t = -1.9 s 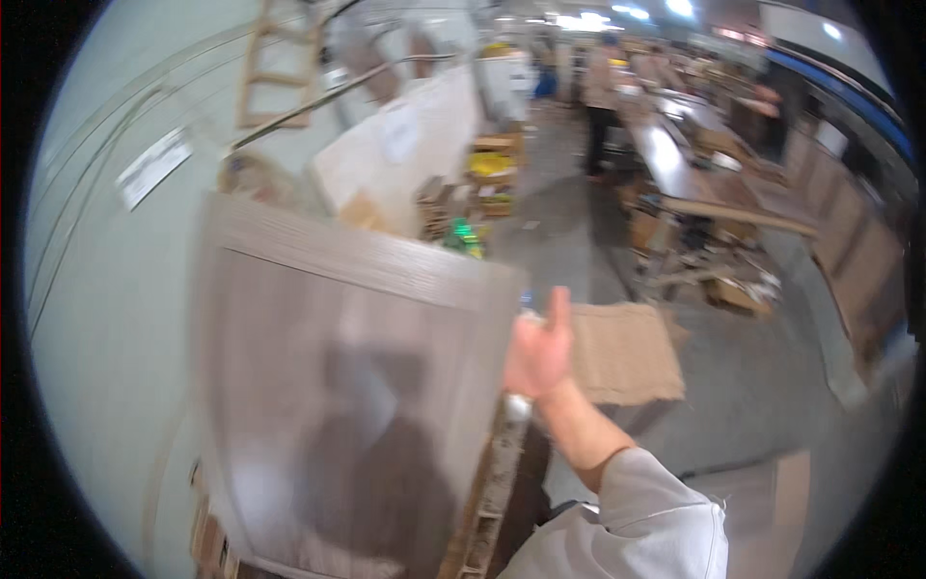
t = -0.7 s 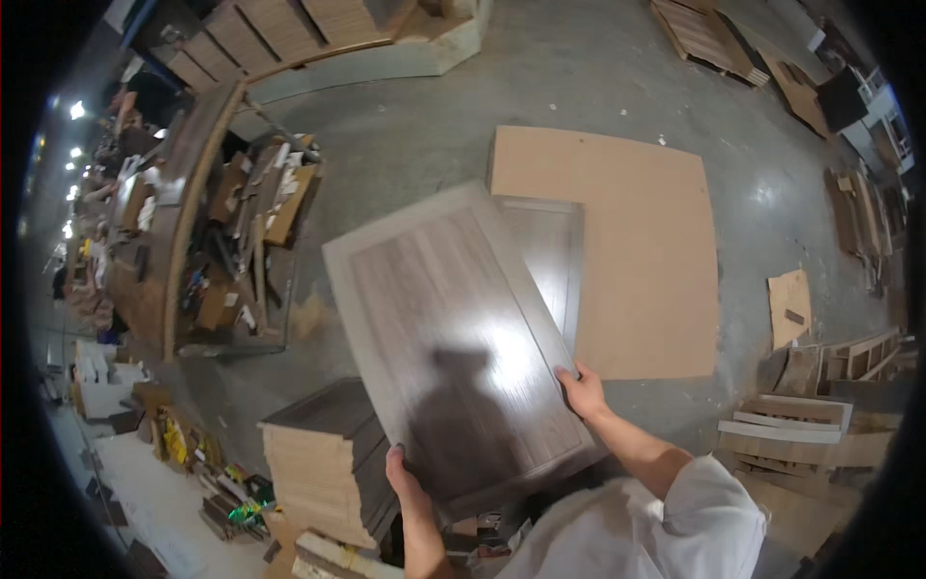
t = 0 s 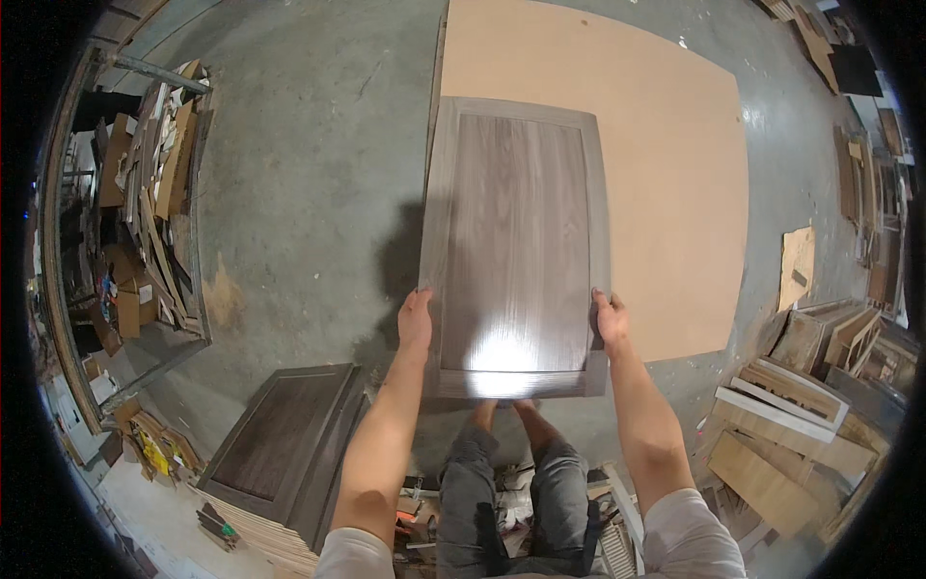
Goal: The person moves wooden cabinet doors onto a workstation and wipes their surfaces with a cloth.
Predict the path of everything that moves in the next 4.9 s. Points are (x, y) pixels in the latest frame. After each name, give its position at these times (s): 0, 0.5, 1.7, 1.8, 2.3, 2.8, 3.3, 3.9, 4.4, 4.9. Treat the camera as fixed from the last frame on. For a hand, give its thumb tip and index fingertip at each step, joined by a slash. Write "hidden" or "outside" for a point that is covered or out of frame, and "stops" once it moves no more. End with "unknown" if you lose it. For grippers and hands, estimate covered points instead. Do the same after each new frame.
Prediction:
grey-brown wooden cabinet door: (282, 440) (282, 440) (251, 416) (245, 434) (230, 421) hidden outside outside stops
left hand: (422, 289)/(426, 290) (456, 471)/(452, 466) outside/(489, 574) outside/(498, 570) (440, 575)/(445, 562) outside outside outside outside outside
right hand: (598, 292)/(597, 296) (572, 438)/(572, 435) (262, 480)/(256, 449) (261, 501)/(247, 463) (197, 464)/(197, 440) unknown

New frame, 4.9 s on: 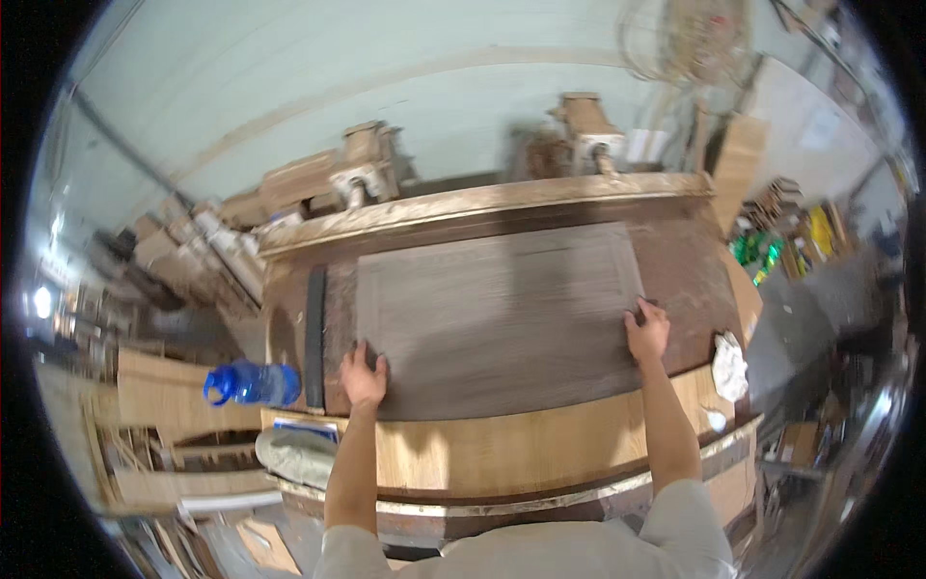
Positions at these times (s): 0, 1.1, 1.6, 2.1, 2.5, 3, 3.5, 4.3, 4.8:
grey-brown wooden cabinet door: (502, 321) (496, 321) (505, 325) (505, 324) (505, 324) (507, 330) (501, 318) (523, 459) (513, 445)
left hand: (382, 358)/(362, 340) (372, 344)/(357, 329) (378, 344)/(362, 329) (377, 345)/(360, 330) (377, 343)/(360, 328) (367, 276)/(353, 282) (326, 265)/(343, 278) (362, 516)/(360, 494) (370, 535)/(373, 538)
right hand: (627, 316)/(640, 297) (619, 302)/(634, 287) (629, 303)/(643, 288) (624, 301)/(639, 285) (625, 303)/(639, 285) (628, 301)/(647, 283) (654, 275)/(653, 275) (711, 509)/(688, 482) (672, 501)/(670, 489)

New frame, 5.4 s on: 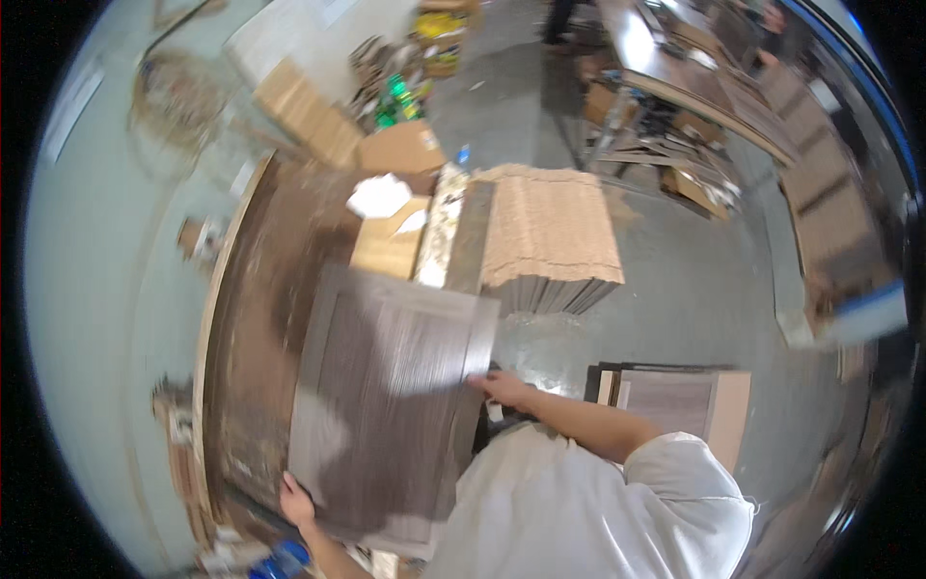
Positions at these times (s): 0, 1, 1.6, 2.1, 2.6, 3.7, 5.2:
grey-brown wooden cabinet door: (388, 405) (656, 362) (675, 412) (672, 404) (672, 404) (672, 404) hidden
grey-brown wooden cabinet door: hidden (568, 253) (568, 253) (568, 253) (568, 253) (571, 250) (357, 292)
left hand: (288, 471)/(288, 476) (632, 326)/(623, 327) (671, 372)/(661, 371) (636, 392)/(622, 390) (591, 401)/(578, 403) (514, 341)/(511, 353) (246, 553)/(233, 509)
right hand: (469, 376)/(474, 385) (644, 436)/(643, 436) (651, 460)/(643, 464) (622, 459)/(615, 463) (618, 428)/(613, 428) (587, 241)/(597, 242) (650, 232)/(643, 203)

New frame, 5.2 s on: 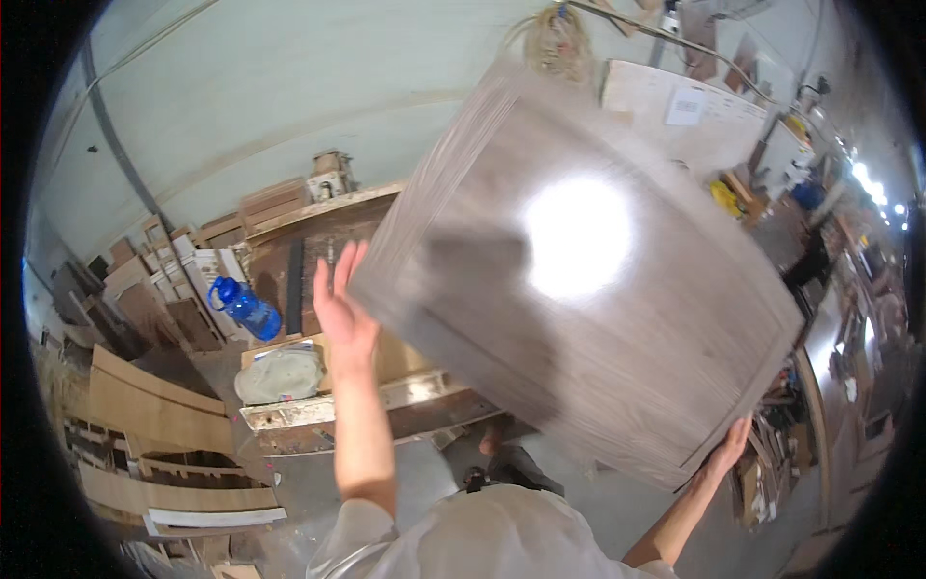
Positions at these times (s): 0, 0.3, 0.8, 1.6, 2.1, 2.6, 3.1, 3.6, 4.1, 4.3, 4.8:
grey-brown wooden cabinet door: (579, 275) (474, 327) (447, 276) (443, 275) (440, 272) (440, 272) (439, 274) (443, 286) (444, 281) (440, 286) (453, 277)
crumpled white cloth: (618, 253) (618, 253) (618, 253) (618, 253) (618, 253) (618, 253) (618, 253) (618, 253) (551, 214) (520, 200) (554, 209)
left hand: (318, 260)/(356, 241) (325, 338)/(328, 344) (341, 306)/(332, 312) (357, 293)/(338, 282) (351, 285)/(337, 278) (351, 284)/(337, 277) (349, 285)/(335, 279) (346, 285)/(332, 279) (349, 285)/(337, 275) (349, 287)/(337, 279) (359, 288)/(346, 279)
right hand: (741, 417)/(750, 404) (613, 320)/(615, 311) (545, 239)/(548, 234) (531, 240)/(538, 227) (527, 233)/(535, 223) (527, 233)/(534, 223) (525, 233)/(533, 224) (562, 237)/(562, 224) (549, 207)/(559, 199) (513, 201)/(527, 196) (543, 197)/(553, 201)

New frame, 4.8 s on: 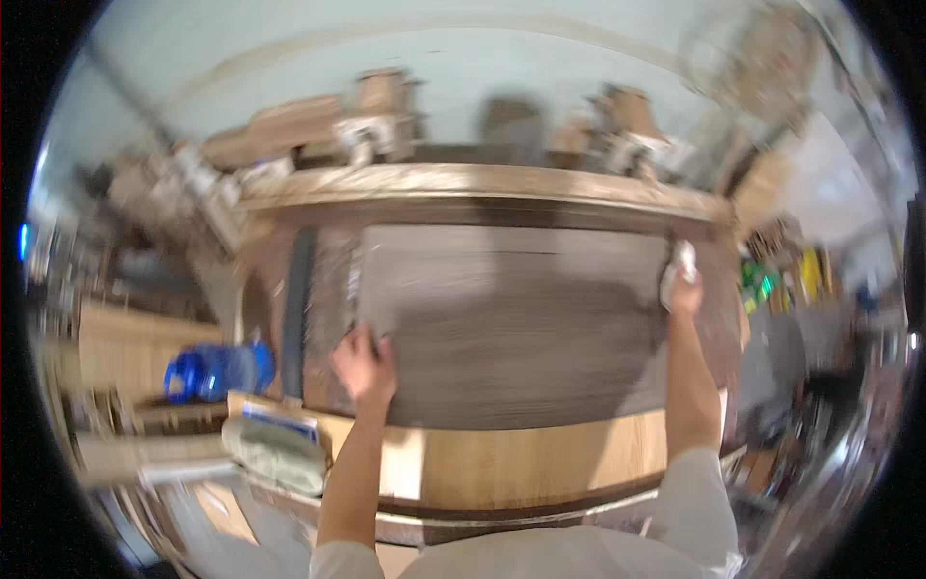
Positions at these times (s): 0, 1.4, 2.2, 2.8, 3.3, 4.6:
grey-brown wooden cabinet door: (521, 323) (515, 313) (502, 325) (510, 319) (538, 317) (512, 452)
crumpled white cloth: (680, 272) (375, 285) (700, 423) (716, 401) stops
left hand: (383, 342)/(365, 323) (389, 341)/(367, 321) (357, 372)/(340, 346) (365, 283)/(341, 277) (296, 311)/(312, 305) (345, 523)/(344, 509)
right hand: (680, 263)/(686, 267) (383, 293)/(385, 277) (713, 416)/(719, 411) (650, 293)/(661, 284) (728, 321)/(726, 307) (655, 507)/(648, 499)

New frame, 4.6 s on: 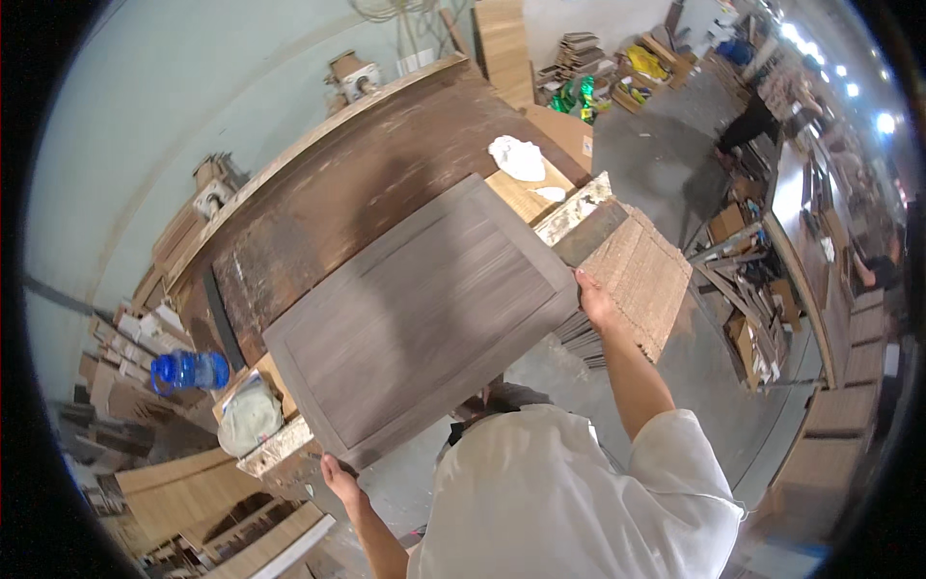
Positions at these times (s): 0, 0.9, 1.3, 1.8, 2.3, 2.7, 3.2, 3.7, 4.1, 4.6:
grey-brown wooden cabinet door: (420, 318) (469, 302) (622, 345) (596, 492) (591, 499) (591, 496) (585, 496) (593, 502) stops
left hand: (328, 451)/(328, 445) (329, 255)/(320, 263) (554, 264)/(546, 271) (637, 454)/(627, 448) (620, 466)/(614, 460) (589, 464)/(582, 444) (578, 446)/(560, 445) (575, 455)/(556, 451) (583, 409)/(574, 400) (559, 428)/(542, 425)
right hand: (576, 275)/(572, 278) (494, 375)/(490, 368) (633, 447)/(633, 440) (565, 531)/(552, 530) (552, 527)/(541, 525) (535, 485)/(525, 488) (537, 478)/(530, 478) (537, 483)/(530, 481) (532, 472)/(529, 475) (552, 498)/(544, 499)

